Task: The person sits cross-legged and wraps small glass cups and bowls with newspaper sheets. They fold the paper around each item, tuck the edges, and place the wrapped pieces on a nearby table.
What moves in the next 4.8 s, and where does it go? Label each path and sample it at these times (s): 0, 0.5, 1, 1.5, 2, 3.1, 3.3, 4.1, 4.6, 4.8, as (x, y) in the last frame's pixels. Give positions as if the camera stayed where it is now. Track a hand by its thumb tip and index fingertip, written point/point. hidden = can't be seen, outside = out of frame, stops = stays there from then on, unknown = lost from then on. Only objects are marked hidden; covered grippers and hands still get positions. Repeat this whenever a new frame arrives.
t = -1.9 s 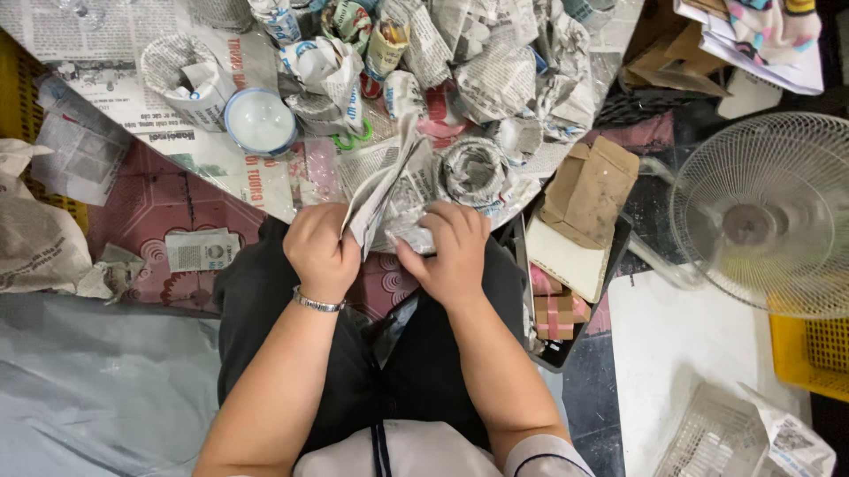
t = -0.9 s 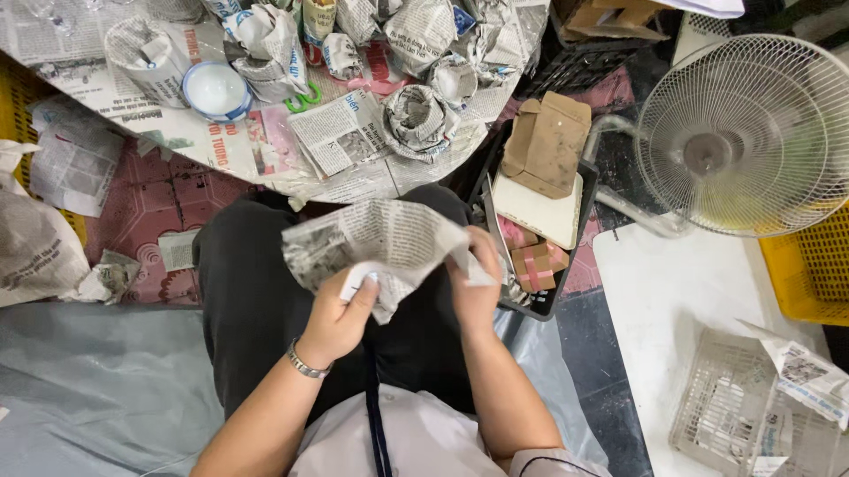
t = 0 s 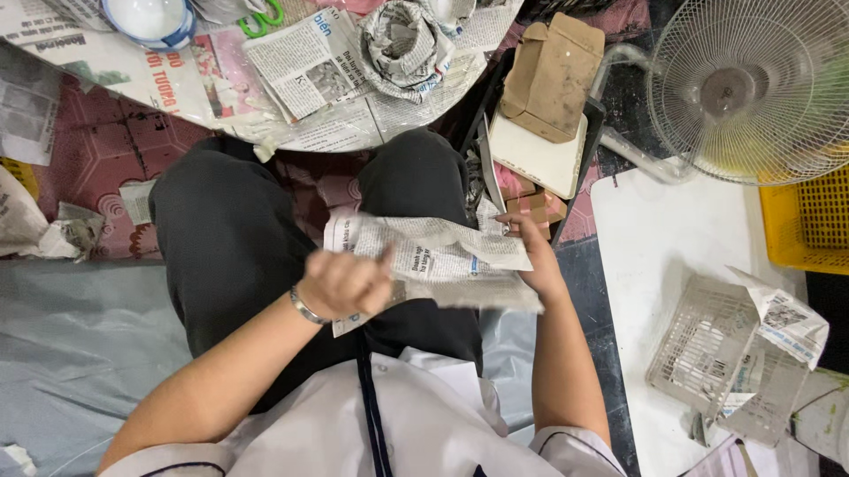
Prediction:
newspaper sheet: (431, 262) (417, 273) (411, 275) (410, 243) (407, 241) (431, 270) (437, 279) (439, 276) (428, 255) (430, 257)
small blue-rimmed bowl: (150, 16) (150, 16) (150, 16) (158, 19) (209, 51) (461, 266) (459, 272) (460, 264) (450, 269) hidden
left hand: (395, 250)/(393, 267) (425, 318)/(453, 233) (429, 289)/(447, 227) (215, 80)/(157, 30) (234, 95)/(220, 98) (441, 305)/(432, 292) (437, 309)/(430, 293) (437, 301)/(437, 282) (436, 300)/(442, 262) (430, 293)/(444, 252)
right hand: (496, 254)/(500, 222) (515, 267)/(560, 218) (391, 297)/(408, 245) (401, 308)/(420, 237) (397, 303)/(426, 228) (510, 292)/(500, 293) (520, 303)/(507, 303) (483, 287)/(490, 260) (480, 306)/(487, 282) (475, 292)/(471, 278)

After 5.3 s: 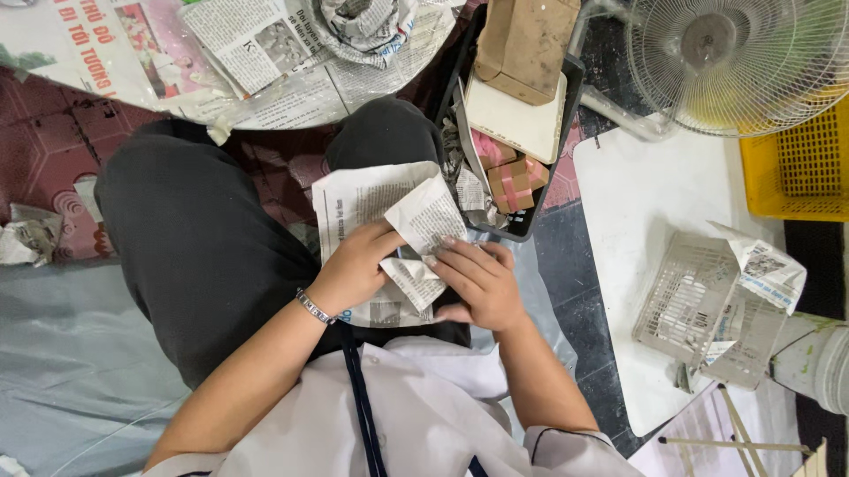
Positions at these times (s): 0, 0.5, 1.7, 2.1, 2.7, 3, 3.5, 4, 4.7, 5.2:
newspaper sheet: (395, 241) (392, 238) (389, 213) (391, 209) (387, 218) (394, 213) (416, 217) (417, 219) (428, 228) (434, 245)
left hand: (400, 267)/(415, 231) (405, 274)/(418, 226) (402, 286)/(399, 282) (389, 283)/(372, 261) (409, 278)/(398, 268) (406, 256)/(403, 238) (411, 243)/(371, 194) (403, 246)/(396, 222) (420, 291)/(429, 252) (417, 266)/(422, 253)
right hand: (433, 311)/(437, 265) (444, 302)/(432, 266) (417, 316)/(423, 263) (418, 279)/(421, 263) (417, 274)/(417, 262) (421, 267)/(433, 259) (409, 279)/(425, 261) (405, 282)/(418, 269) (415, 284)/(422, 274) (465, 230)/(465, 195)

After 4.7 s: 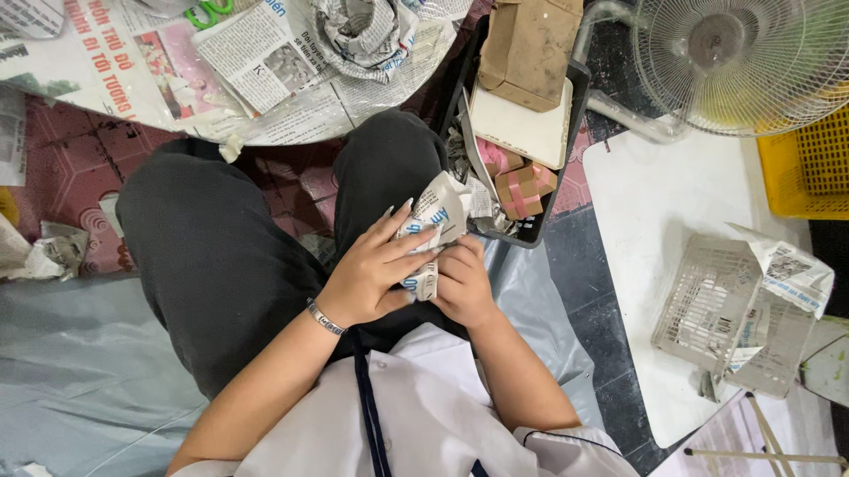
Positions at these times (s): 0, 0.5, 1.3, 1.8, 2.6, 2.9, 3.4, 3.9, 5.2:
newspaper sheet: (430, 232) (436, 248) (415, 271) (413, 267) (411, 274) (402, 289) (396, 294) (356, 231) outside
left hand: (422, 293)/(431, 255) (419, 269)/(424, 257) (406, 287)/(427, 265) (398, 256)/(416, 241) (404, 248)/(423, 239) (414, 269)/(433, 247) (422, 292)/(435, 250) (315, 205)/(380, 156) (134, 118)/(147, 84)
right hand: (418, 287)/(425, 277) (467, 234)/(467, 199) (419, 299)/(422, 281) (411, 295)/(418, 282) (398, 307)/(421, 288) (384, 328)/(382, 292) (384, 328)/(379, 312) (364, 263)/(338, 228) outside

